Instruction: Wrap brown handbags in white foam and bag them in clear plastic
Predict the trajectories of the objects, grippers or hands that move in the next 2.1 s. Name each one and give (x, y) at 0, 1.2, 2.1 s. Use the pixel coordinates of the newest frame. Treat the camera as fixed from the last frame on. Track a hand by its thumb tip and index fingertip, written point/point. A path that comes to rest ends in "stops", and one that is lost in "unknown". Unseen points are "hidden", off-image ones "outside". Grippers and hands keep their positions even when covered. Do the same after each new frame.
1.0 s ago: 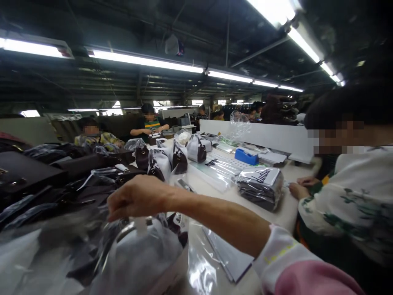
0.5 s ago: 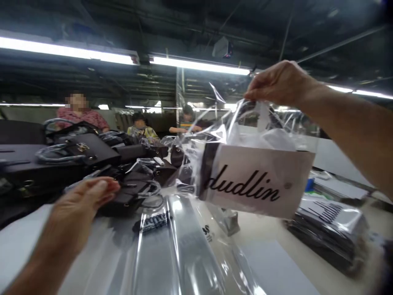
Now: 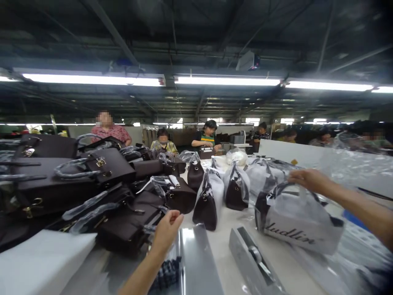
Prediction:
brown handbag wrapped in white foam: (209, 201) (190, 256) hidden
left hand: (183, 214)/(181, 214) (162, 173)/(165, 185) unknown

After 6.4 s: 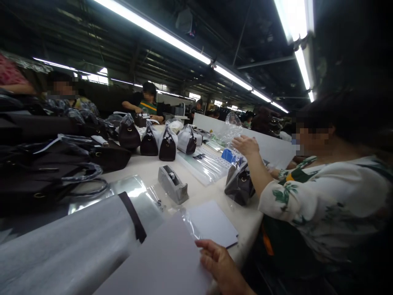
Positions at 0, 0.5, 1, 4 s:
white cardboard sheet: (161, 264) (162, 261) (205, 247) (224, 193)
right hand: (204, 260)/(197, 236) (224, 127)/(214, 131) (216, 259)/(217, 249) (239, 208)/(238, 204)

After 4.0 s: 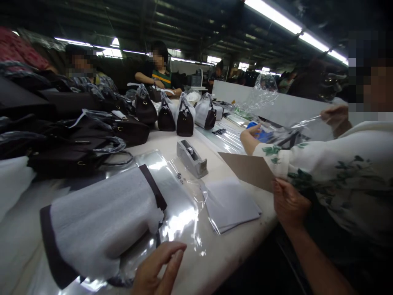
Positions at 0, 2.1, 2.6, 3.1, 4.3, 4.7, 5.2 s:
brown handbag wrapped in white foam: (103, 223) (77, 238) (90, 229) (104, 220) stops
white cardboard sheet: (249, 170) (132, 214) (125, 218) (112, 226) stops
clear plastic bag with black logo: (166, 201) (166, 201) (166, 201) (166, 201) (117, 196) (111, 196) (108, 195)
right hand: (269, 187)/(266, 182) (139, 206)/(147, 203) unknown

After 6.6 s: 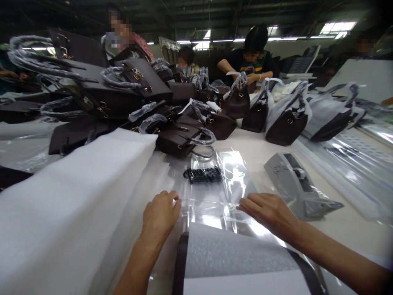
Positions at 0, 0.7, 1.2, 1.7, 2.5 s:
clear plastic bag with black logo: (210, 197) (210, 200) (213, 198) (214, 197) (230, 186)
left hand: (178, 202)/(180, 203) (159, 220)/(142, 208) (177, 218)/(170, 219) (172, 203)/(174, 202) (172, 202)/(169, 205)
right hand: (241, 209)/(245, 211) (275, 225)/(275, 227) (288, 217)/(295, 218) (279, 223)/(282, 221) (325, 219)/(353, 207)

